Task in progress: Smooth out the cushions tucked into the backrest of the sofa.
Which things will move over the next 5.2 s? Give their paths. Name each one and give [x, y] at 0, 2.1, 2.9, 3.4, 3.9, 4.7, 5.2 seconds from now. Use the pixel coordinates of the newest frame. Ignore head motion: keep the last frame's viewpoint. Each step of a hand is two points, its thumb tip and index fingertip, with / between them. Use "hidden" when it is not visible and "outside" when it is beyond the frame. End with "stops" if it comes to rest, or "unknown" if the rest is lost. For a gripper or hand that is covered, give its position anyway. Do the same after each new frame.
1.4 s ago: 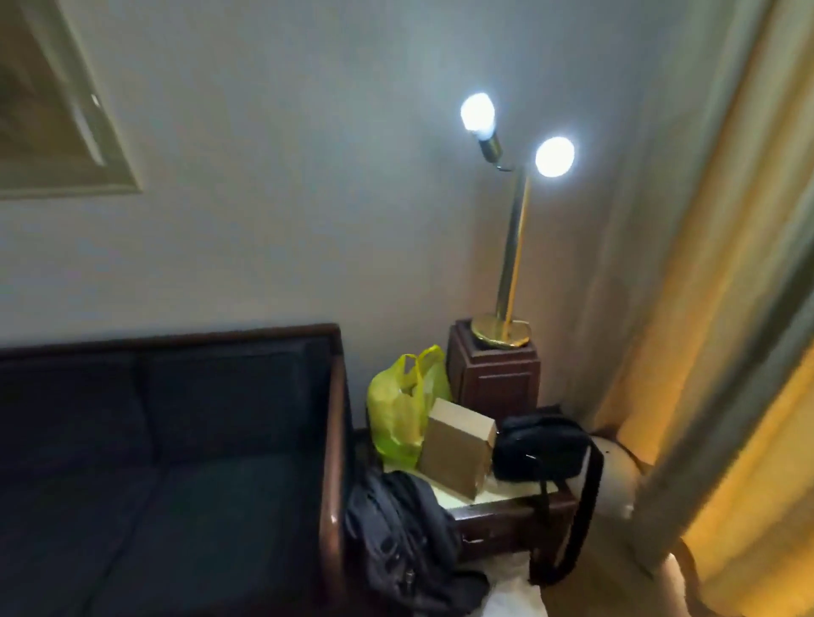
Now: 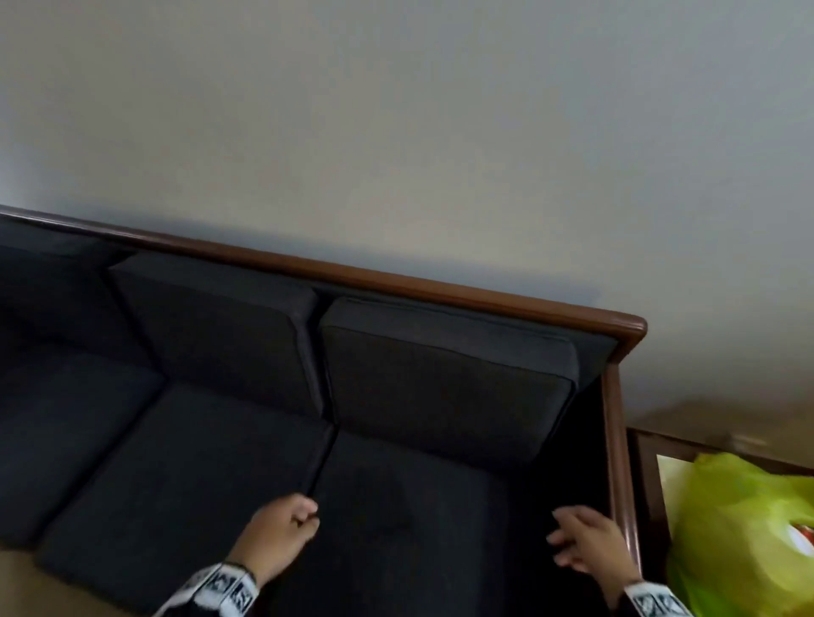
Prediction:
dark gray back cushion: [223, 331] [223, 331] [223, 331] [223, 331] [223, 331] [227, 321] [238, 324]

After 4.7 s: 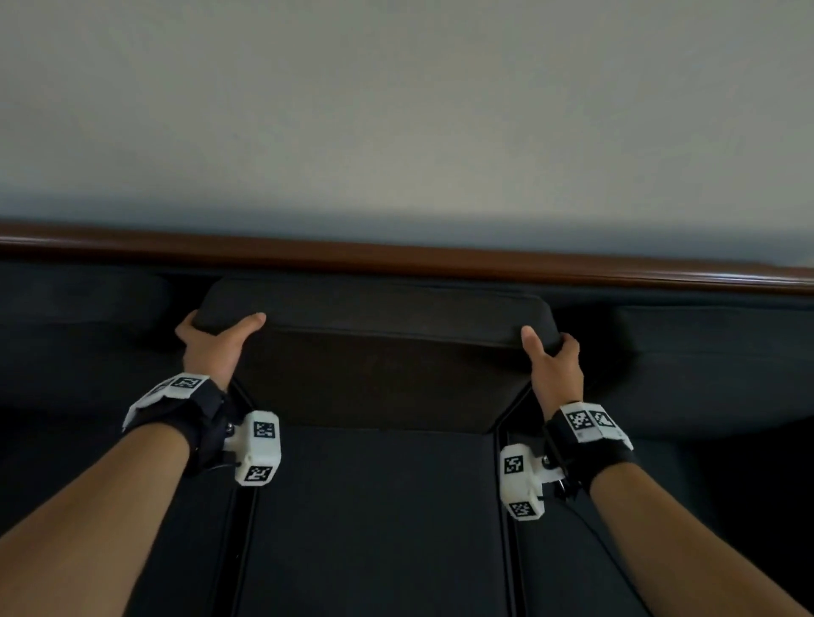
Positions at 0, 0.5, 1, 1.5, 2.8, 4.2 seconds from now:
dark gray back cushion: [379, 354] [396, 354] [404, 356] stops
right hand: [530, 330]/[558, 334] [550, 324]/[576, 325] unknown

